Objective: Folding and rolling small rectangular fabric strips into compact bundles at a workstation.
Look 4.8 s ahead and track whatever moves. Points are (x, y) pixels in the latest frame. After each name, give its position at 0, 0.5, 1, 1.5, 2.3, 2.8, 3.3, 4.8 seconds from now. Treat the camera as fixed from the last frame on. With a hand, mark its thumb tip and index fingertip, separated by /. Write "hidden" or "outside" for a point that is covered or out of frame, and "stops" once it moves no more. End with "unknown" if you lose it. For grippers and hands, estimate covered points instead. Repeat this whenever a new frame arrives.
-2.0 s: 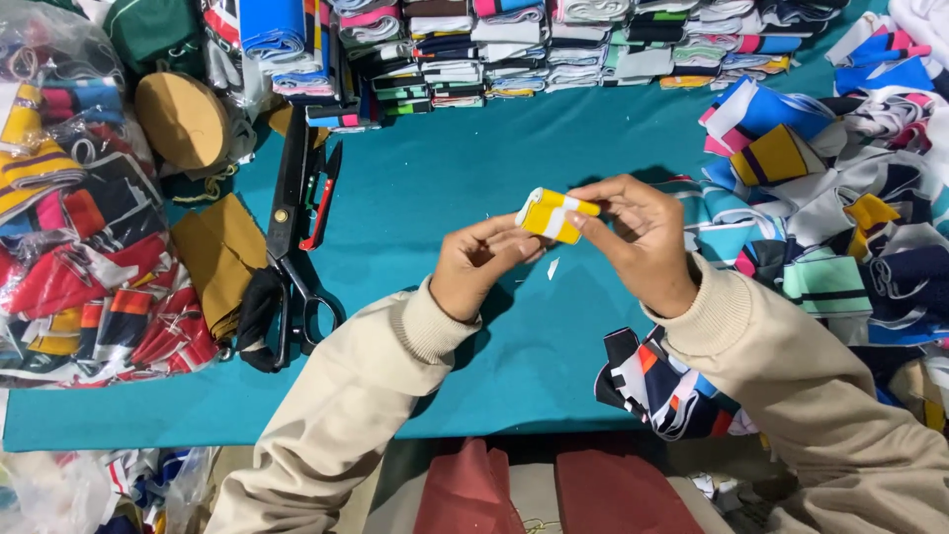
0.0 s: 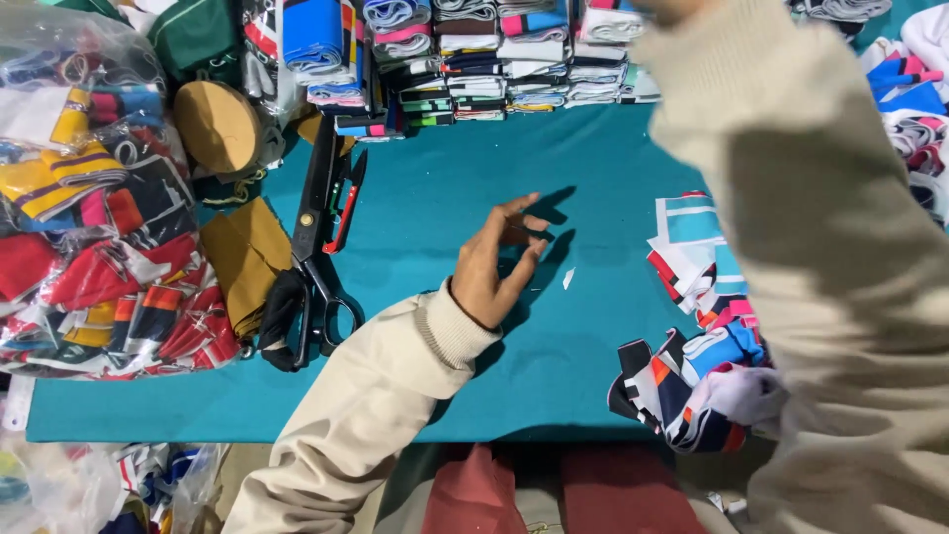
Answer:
light blue and white fabric strip: (694, 230) (694, 230) (694, 230) (694, 230) (694, 230) (702, 244) (631, 209) (550, 227)
left hand: (540, 243)/(533, 198) (544, 242)/(546, 203) (544, 240)/(547, 212) (545, 243)/(548, 223) (551, 253)/(555, 238) (556, 253)/(560, 247) (563, 256)/(621, 274) (544, 209)/(555, 223)

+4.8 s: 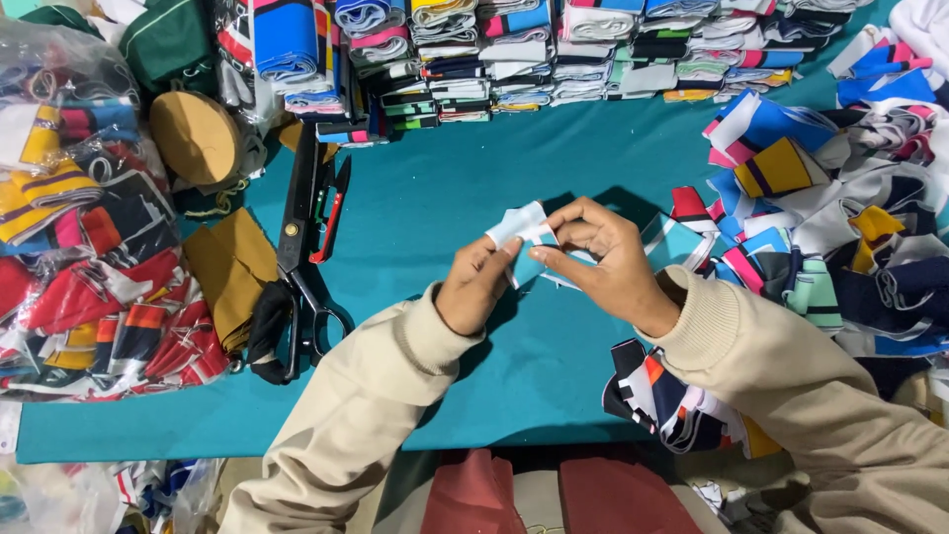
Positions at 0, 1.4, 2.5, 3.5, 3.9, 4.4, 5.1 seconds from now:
light blue and white fabric strip: (531, 246) (523, 246) (528, 238) (513, 235) (524, 253) (533, 234) (523, 226)
left hand: (528, 219)/(540, 232) (505, 225)/(521, 236) (520, 230)/(535, 220) (498, 229)/(511, 218) (517, 244)/(532, 238) (513, 220)/(533, 207) (505, 225)/(517, 202)
right hand: (537, 251)/(541, 231) (547, 259)/(533, 260) (558, 223)/(560, 203) (542, 242)/(516, 216) (542, 266)/(522, 275) (549, 242)/(532, 228) (553, 229)/(558, 207)

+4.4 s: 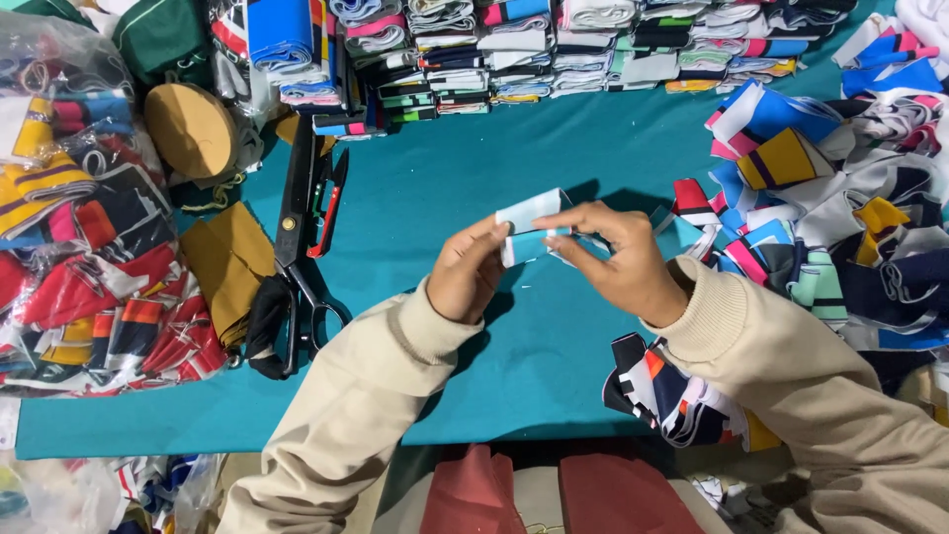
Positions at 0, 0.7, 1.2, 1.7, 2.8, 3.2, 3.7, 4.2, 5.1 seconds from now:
left hand: (512, 215)/(532, 202) (504, 220)/(517, 197) (508, 238)/(530, 217) (507, 238)/(528, 222) (511, 227)/(510, 187) (513, 229)/(514, 193) (508, 231)/(521, 201) (512, 236)/(527, 207) (529, 242)/(547, 221)
right hand: (549, 237)/(531, 223) (552, 224)/(558, 201) (556, 235)/(520, 248) (543, 258)/(526, 269) (563, 221)/(567, 196) (556, 228)/(558, 215) (551, 246)/(525, 257) (547, 257)/(518, 269) (553, 234)/(556, 195)

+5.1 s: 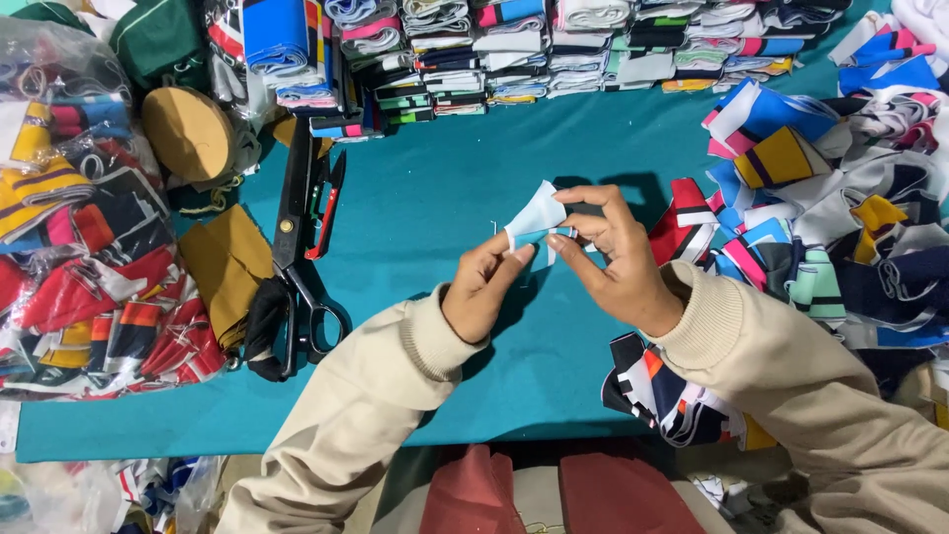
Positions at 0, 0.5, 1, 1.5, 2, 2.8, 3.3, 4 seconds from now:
light blue and white fabric strip: (535, 224) (530, 232) (519, 234) (525, 247) (535, 229) stops
left hand: (528, 243)/(546, 221) (519, 231)/(535, 211) (511, 228)/(526, 217) (521, 228)/(544, 225) (512, 227)/(530, 216) (504, 229)/(521, 216) (514, 226)/(535, 217) (531, 219)/(539, 226)
right hand: (552, 235)/(555, 196) (560, 225)/(556, 217) (540, 255)/(526, 252) (542, 267)/(519, 282) (557, 234)/(546, 218) (549, 240)/(531, 247) (547, 262)/(526, 274) (555, 243)/(551, 221)

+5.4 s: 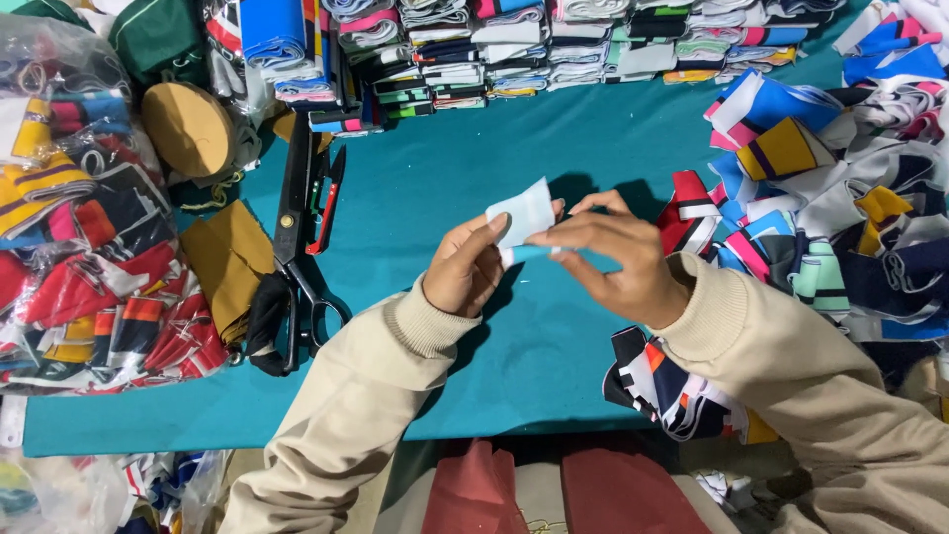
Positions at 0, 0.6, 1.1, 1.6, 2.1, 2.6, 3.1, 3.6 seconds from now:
light blue and white fabric strip: (523, 227) (542, 213) (525, 223) (525, 231) (537, 222) (551, 246) (534, 236) (537, 233)
left hand: (512, 203)/(532, 204) (526, 219)/(532, 196) (513, 219)/(529, 203) (529, 215)/(549, 203) (545, 240)/(549, 217) (551, 246)/(561, 252) (533, 231)/(539, 230) (538, 241)/(535, 224)
right hand: (550, 247)/(532, 244) (558, 224)/(556, 197) (546, 246)/(526, 253) (551, 251)/(537, 263) (558, 223)/(554, 213) (561, 229)/(563, 199) (555, 228)/(544, 208) (557, 230)/(551, 222)

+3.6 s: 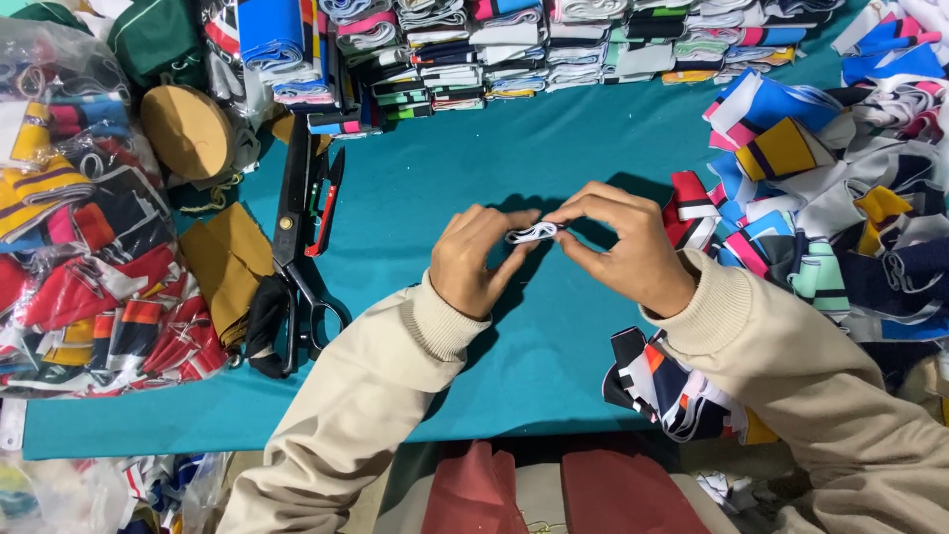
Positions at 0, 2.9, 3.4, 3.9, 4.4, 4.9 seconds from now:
red fabric strip with black and white stripes: (690, 209) (690, 209) (675, 233) (588, 214) (600, 231) (568, 224)
left hand: (534, 241)/(531, 224) (545, 59)/(557, 41) (650, 281)/(656, 231) (539, 181)/(536, 170) (550, 211)/(539, 207) (591, 266)/(565, 232)

